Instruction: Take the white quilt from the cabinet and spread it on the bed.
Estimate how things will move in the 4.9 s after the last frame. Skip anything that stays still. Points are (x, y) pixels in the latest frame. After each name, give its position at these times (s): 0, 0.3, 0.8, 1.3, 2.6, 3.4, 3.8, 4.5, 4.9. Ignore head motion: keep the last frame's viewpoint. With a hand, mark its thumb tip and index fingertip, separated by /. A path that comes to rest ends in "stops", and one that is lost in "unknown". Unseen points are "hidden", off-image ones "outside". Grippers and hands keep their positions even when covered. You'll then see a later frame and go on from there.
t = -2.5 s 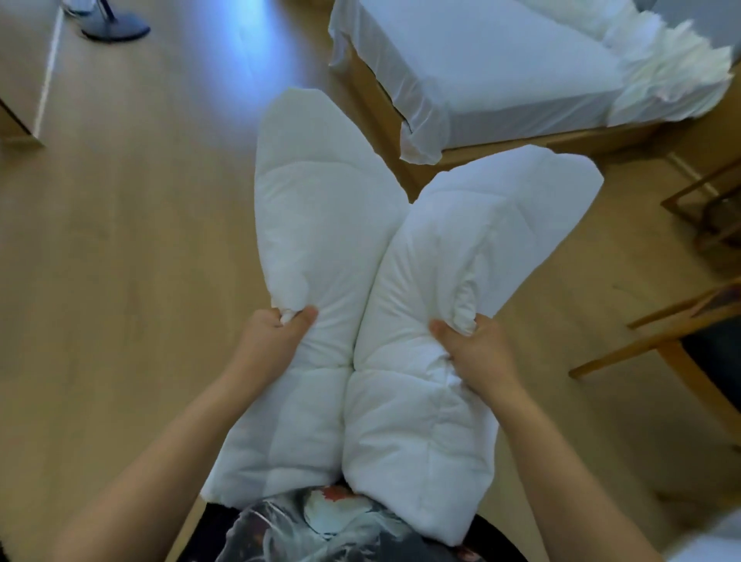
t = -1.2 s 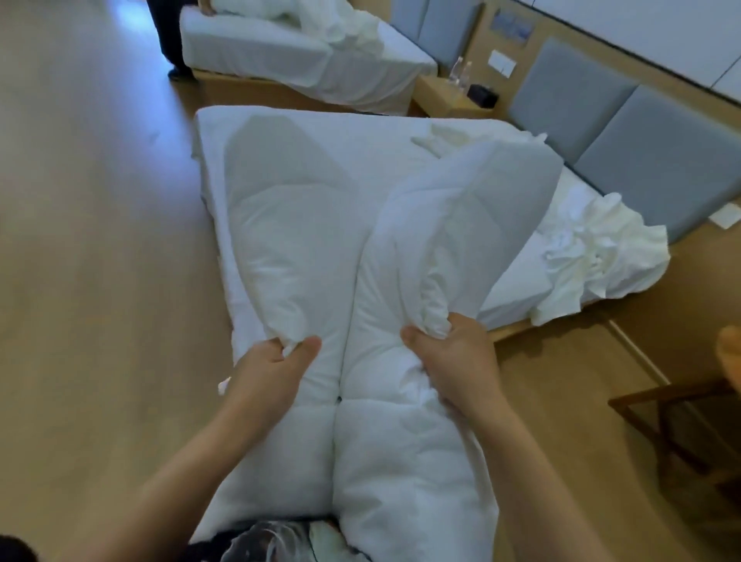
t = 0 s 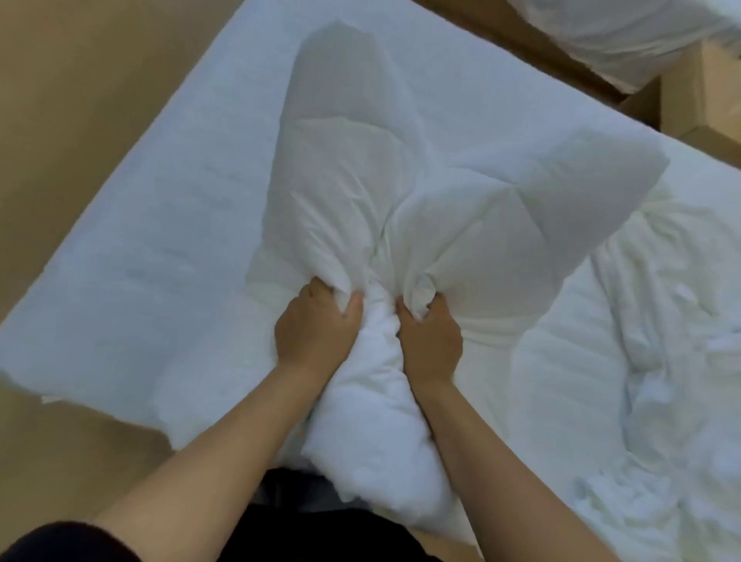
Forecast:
white quilt: (382, 278) (366, 279) (317, 266) (319, 271) (518, 364) outside outside (389, 283) (389, 283)
left hand: (358, 284)/(327, 291) (346, 293)/(322, 307) (316, 289)/(325, 259) (340, 304)/(351, 283) (521, 381)/(474, 359) outside outside (434, 444)/(426, 406) (309, 421)/(321, 368)
right hand: (404, 291)/(413, 296) (387, 306)/(397, 309) (329, 267)/(393, 254) (330, 306)/(400, 277) (524, 408)/(548, 381) outside outside (521, 428)/(512, 401) (336, 345)/(374, 337)

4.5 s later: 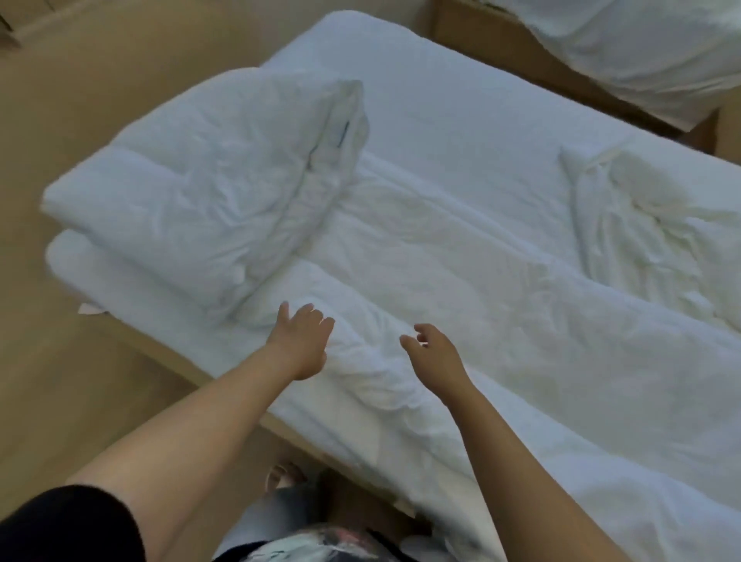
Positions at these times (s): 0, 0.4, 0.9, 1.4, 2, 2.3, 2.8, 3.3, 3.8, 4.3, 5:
white quilt: (394, 290) (394, 290) (184, 159) (90, 118) (201, 155) (201, 155) (201, 155) (221, 165) (250, 54) (320, 67) (297, 42)
left hand: (323, 340)/(329, 314) (222, 301)/(246, 265) (49, 204)/(76, 166) outside (65, 73)/(103, 68) (103, 69)/(141, 71) (179, 100)/(212, 104) (243, 121)/(278, 118) (251, 2)/(257, 1) (325, 39)/(339, 46) (265, 45)/(268, 46)
right hand: (402, 334)/(412, 322) (251, 235)/(304, 257) (73, 146)/(141, 145) outside/(40, 78) (116, 129)/(143, 148) (122, 121)/(141, 147) (162, 135)/(164, 168) (225, 119)/(211, 164) (251, 35)/(249, 43) (311, 49)/(313, 60) (250, 12)/(263, 27)

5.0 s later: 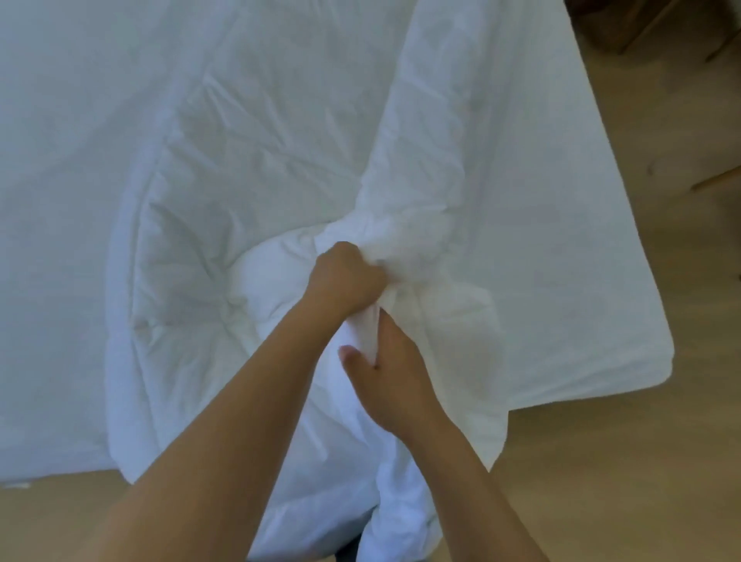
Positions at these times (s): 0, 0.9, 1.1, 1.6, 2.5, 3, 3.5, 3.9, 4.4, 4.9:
white quilt: (324, 232) outside outside outside (80, 279) (206, 249) (571, 247) (615, 246) (575, 212) (271, 194)
left hand: (378, 271)/(365, 277) outside outside outside (248, 354)/(223, 318) (373, 350)/(367, 314) outside outside/(738, 333) (686, 275)/(653, 262) (721, 261)/(685, 252)
right hand: (342, 337)/(350, 296) outside outside outside (239, 285)/(246, 221) (346, 235)/(354, 247) outside outside (738, 266)/outside outside

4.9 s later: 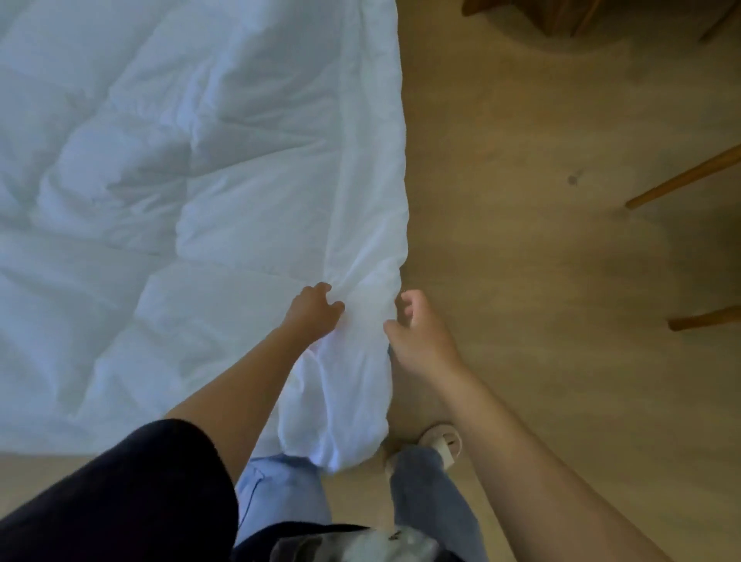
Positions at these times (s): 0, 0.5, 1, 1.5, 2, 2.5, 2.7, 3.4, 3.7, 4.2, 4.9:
white quilt: (197, 220) (197, 220) (197, 220) (197, 220) outside outside outside outside outside outside outside
left hand: (341, 303)/(327, 287) (418, 207)/(391, 197) outside outside outside outside outside outside outside outside outside
right hand: (388, 314)/(401, 288) (474, 129)/(468, 120) outside outside outside outside outside outside outside outside outside

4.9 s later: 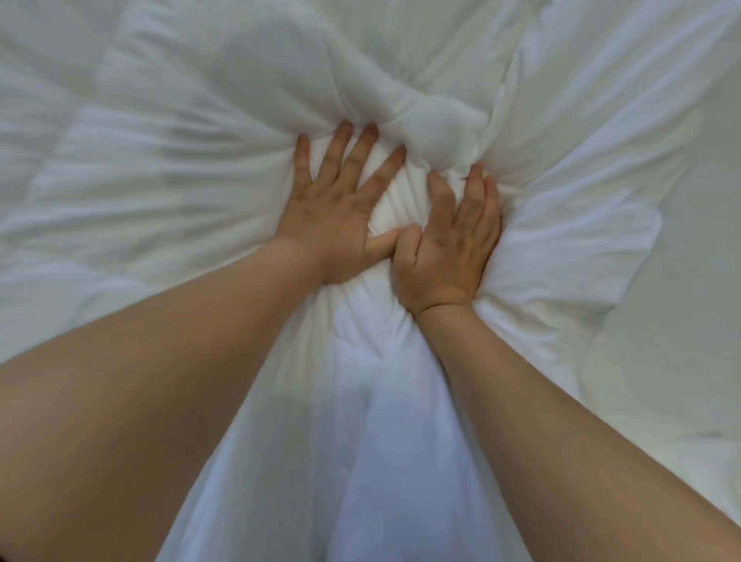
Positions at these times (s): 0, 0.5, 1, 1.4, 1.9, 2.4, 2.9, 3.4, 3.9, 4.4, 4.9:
white quilt: (324, 243) (139, 497) outside hidden hidden hidden hidden hidden hidden hidden hidden
left hand: (412, 225)/(397, 139) outside/(386, 450) outside/(334, 439) outside unknown
right hand: (407, 229)/(427, 182) (483, 399)/(620, 384) (457, 376)/(467, 346) (423, 190)/(595, 240) unknown

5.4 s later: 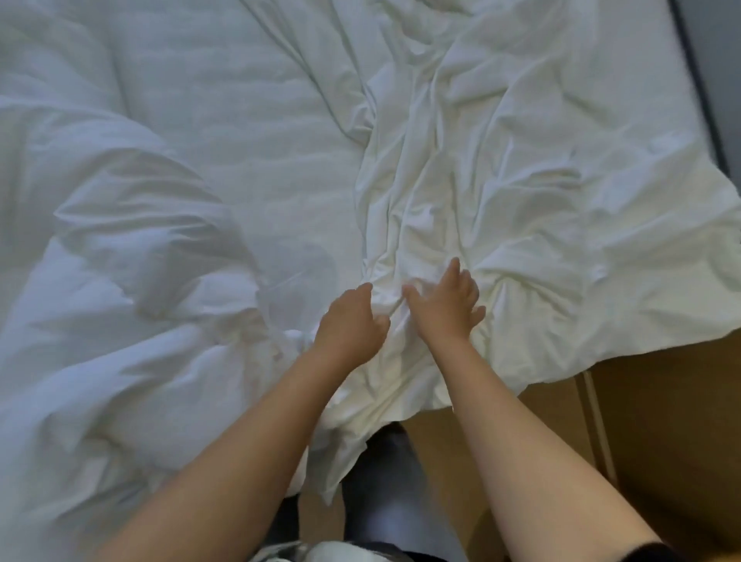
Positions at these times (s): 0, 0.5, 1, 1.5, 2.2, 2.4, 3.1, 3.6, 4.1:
crumpled white duvet cover: (498, 185) (568, 131) (568, 89) (523, 109) (643, 96) (647, 111) (640, 112) (643, 110) (588, 113)
left hand: (382, 311)/(372, 290) (502, 243)/(502, 253) (525, 276)/(526, 264) (418, 262)/(422, 268) (617, 337)/(618, 359) (622, 412)/(603, 441) (713, 322)/(664, 214) (655, 322)/(649, 369) (453, 215)/(494, 191)
right hand: (413, 283)/(446, 267) (564, 240)/(561, 255) (524, 246)/(504, 230) (475, 271)/(512, 248) (639, 283)/(618, 273) (588, 301)/(565, 291) outside/(712, 303) (696, 277)/(636, 327) outside/(727, 255)

